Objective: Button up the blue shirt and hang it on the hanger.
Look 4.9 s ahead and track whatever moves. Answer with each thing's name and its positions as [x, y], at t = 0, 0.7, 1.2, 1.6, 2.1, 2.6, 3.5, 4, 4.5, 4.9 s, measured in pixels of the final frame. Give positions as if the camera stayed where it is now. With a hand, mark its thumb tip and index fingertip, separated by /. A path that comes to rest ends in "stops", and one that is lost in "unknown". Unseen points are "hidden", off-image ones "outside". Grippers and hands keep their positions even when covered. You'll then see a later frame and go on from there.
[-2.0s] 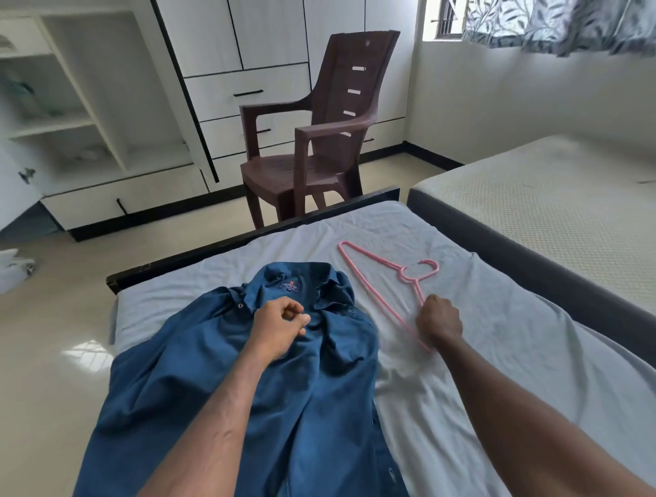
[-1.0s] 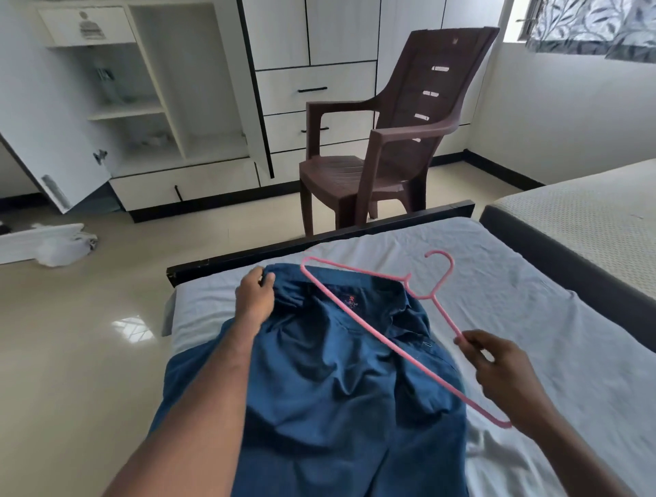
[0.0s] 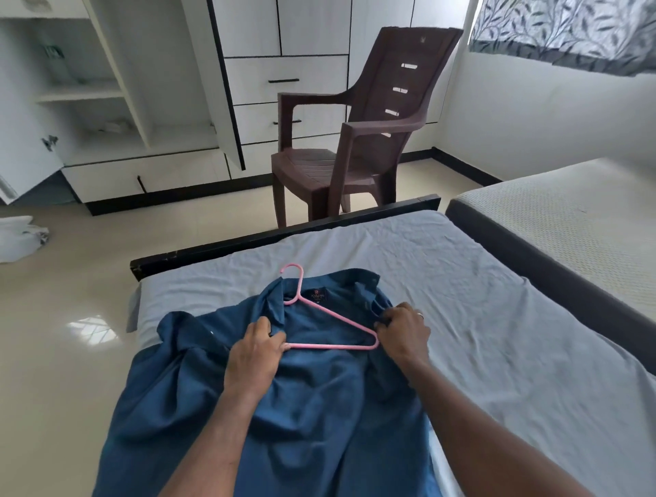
blue button-up shirt: [289, 405] [266, 438] [266, 469] [265, 467] [261, 475] [262, 484] stops
left hand: [286, 359]/[275, 354] [290, 392]/[282, 362] [292, 393]/[298, 401] [306, 400]/[300, 391] [283, 427]/[285, 402] [287, 416]/[293, 415] [304, 415]/[306, 414] [308, 413]/[313, 414] [305, 409]/[308, 415] [304, 414]/[307, 419]
right hand: [377, 326]/[377, 322] [319, 375]/[330, 369] [326, 372]/[341, 399] [340, 399]/[344, 395] [337, 394]/[327, 386] [340, 406]/[339, 420] [316, 419]/[324, 433] [316, 419]/[319, 436] [315, 419]/[314, 429] [313, 420]/[317, 434]

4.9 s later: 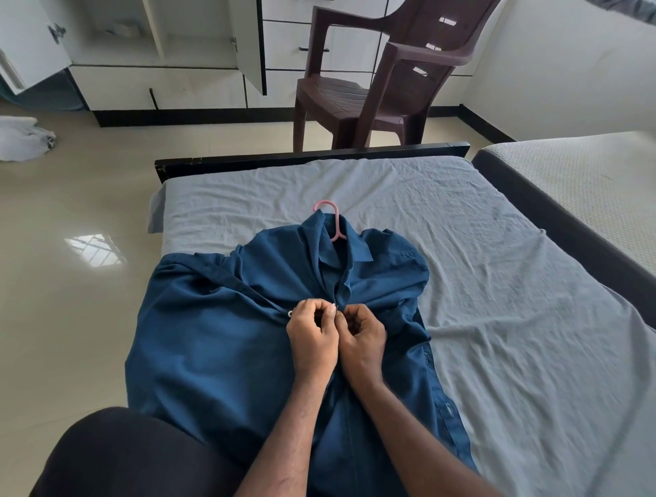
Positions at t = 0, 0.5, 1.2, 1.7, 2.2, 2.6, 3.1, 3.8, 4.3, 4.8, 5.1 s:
left hand: [329, 306]/[332, 310] [328, 308]/[332, 310] [326, 306]/[330, 307] [321, 300]/[324, 305] [332, 308]/[335, 309] [330, 305]/[334, 308] [325, 306]/[330, 307] [327, 303]/[332, 314] [312, 309]/[319, 293] [282, 316]/[276, 307] [282, 319]/[284, 316]
right hand: [337, 313]/[340, 323] [340, 318]/[336, 322] [337, 315]/[335, 313] [342, 310]/[339, 317] [343, 311]/[340, 319] [341, 312]/[338, 317] [336, 316]/[335, 311] [334, 313]/[333, 319] [342, 309]/[345, 305] [320, 324]/[333, 313] [356, 314]/[352, 304]

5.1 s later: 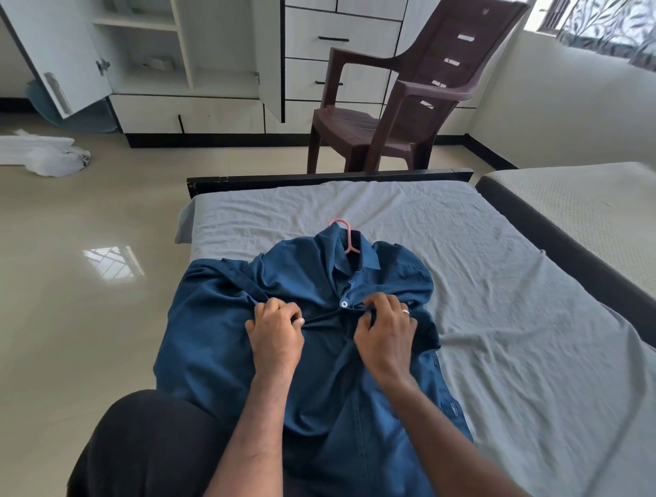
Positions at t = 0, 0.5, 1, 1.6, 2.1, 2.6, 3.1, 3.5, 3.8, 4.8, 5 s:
blue button-up shirt: [313, 357] [318, 356] [322, 357] [322, 354] [322, 354] [323, 354] [322, 354] [322, 353] [324, 353] [328, 360] [329, 358]
left hand: [300, 320]/[301, 317] [323, 316]/[324, 326] [338, 326]/[341, 332] [351, 328]/[355, 327] [352, 328]/[356, 335] [350, 331]/[354, 337] [352, 334]/[353, 342] [343, 331]/[348, 346] [317, 330]/[321, 322] [357, 372]/[353, 361] [344, 376]/[350, 371]
right hand: [367, 317]/[364, 307] [362, 324]/[375, 348] [359, 337]/[377, 358] [360, 339]/[362, 355] [360, 338]/[360, 354] [362, 348]/[356, 343] [352, 344]/[351, 348] [355, 345]/[352, 347] [362, 335]/[359, 323] [363, 359]/[369, 372] [352, 380]/[357, 372]

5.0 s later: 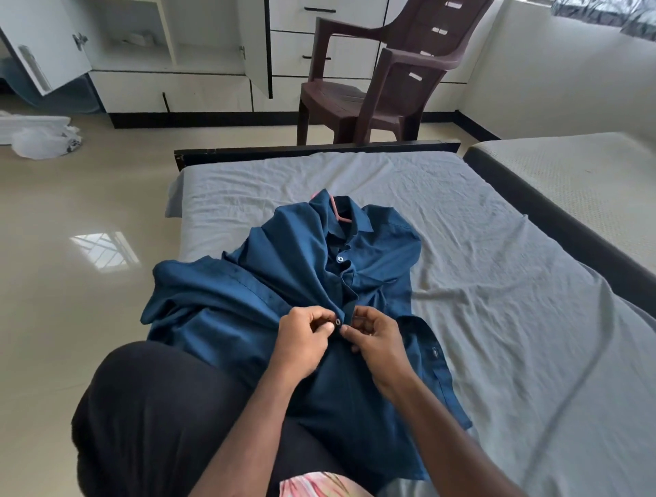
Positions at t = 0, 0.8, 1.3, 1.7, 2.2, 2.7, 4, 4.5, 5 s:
left hand: [333, 324]/[338, 320] [341, 313]/[344, 321] [336, 316]/[338, 325] [342, 317]/[342, 325] [339, 310]/[338, 320] [312, 329]/[310, 324] [318, 295]/[320, 288] [321, 301]/[322, 297] [320, 305]/[321, 308]
right hand: [340, 328]/[345, 321] [346, 322]/[350, 322] [343, 326]/[346, 318] [339, 323]/[347, 319] [345, 315]/[353, 306] [365, 315]/[371, 320] [329, 312]/[338, 327] [328, 303]/[328, 316] [329, 312]/[322, 320]

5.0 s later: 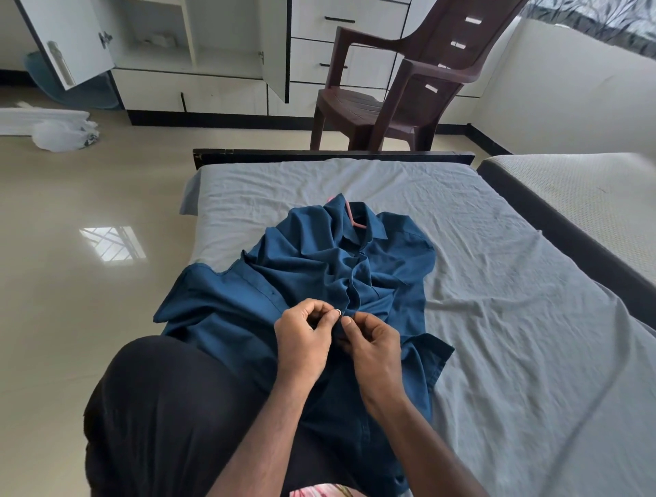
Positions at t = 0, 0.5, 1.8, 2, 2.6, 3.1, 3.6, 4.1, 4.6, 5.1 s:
blue button-up shirt: [333, 313] [332, 313] [332, 314] [332, 312] [332, 316] [335, 307] [334, 314] [333, 316] [331, 324] [333, 328]
left hand: [335, 310]/[337, 313] [339, 314]/[341, 320] [331, 311]/[336, 326] [329, 310]/[338, 319] [312, 293]/[305, 293] [299, 199]/[306, 201] [346, 349]/[348, 335] [327, 326]/[335, 330] [313, 350]/[309, 346] [264, 290]/[227, 280]
right hand: [344, 316]/[337, 325] [343, 317]/[339, 330] [341, 323]/[338, 319] [342, 321]/[342, 317] [368, 276]/[372, 280] [400, 198]/[404, 204] [359, 345]/[367, 360] [365, 327]/[365, 348] [370, 368]/[379, 368] [433, 301]/[417, 298]

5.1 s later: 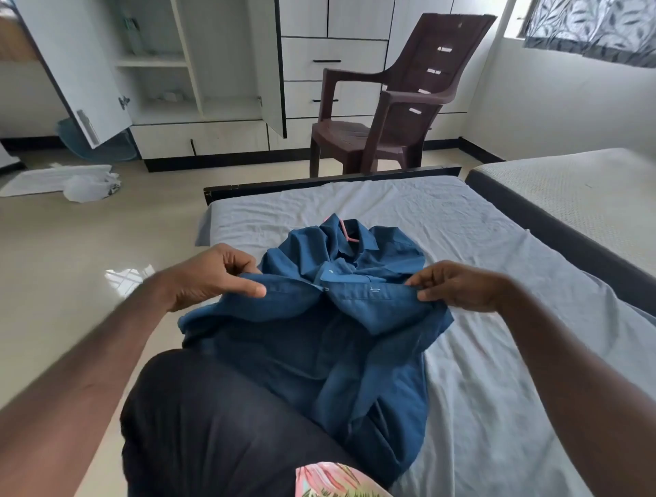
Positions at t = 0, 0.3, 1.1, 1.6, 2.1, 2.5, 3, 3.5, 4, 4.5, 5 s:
blue button-up shirt: [328, 326] [329, 326] [327, 313] [327, 312] [327, 312] [327, 312] [326, 312] [326, 313] [326, 314] [326, 314] [331, 318]
left hand: [266, 296]/[236, 289] [246, 251]/[244, 251] [323, 325]/[325, 324] [329, 334]/[330, 323] [334, 339]/[336, 336] [333, 334]/[337, 339] [329, 332]/[329, 338] [326, 335]/[333, 348] [328, 333]/[333, 348] [322, 329]/[324, 330] [336, 263]/[336, 264]
right hand: [416, 297]/[403, 296] [403, 256]/[411, 260] [346, 350]/[357, 362] [348, 341]/[351, 354] [341, 335]/[340, 345] [342, 338]/[338, 347] [341, 347]/[330, 343] [336, 342]/[332, 335] [335, 344]/[334, 339] [347, 335]/[351, 331] [369, 240]/[358, 240]

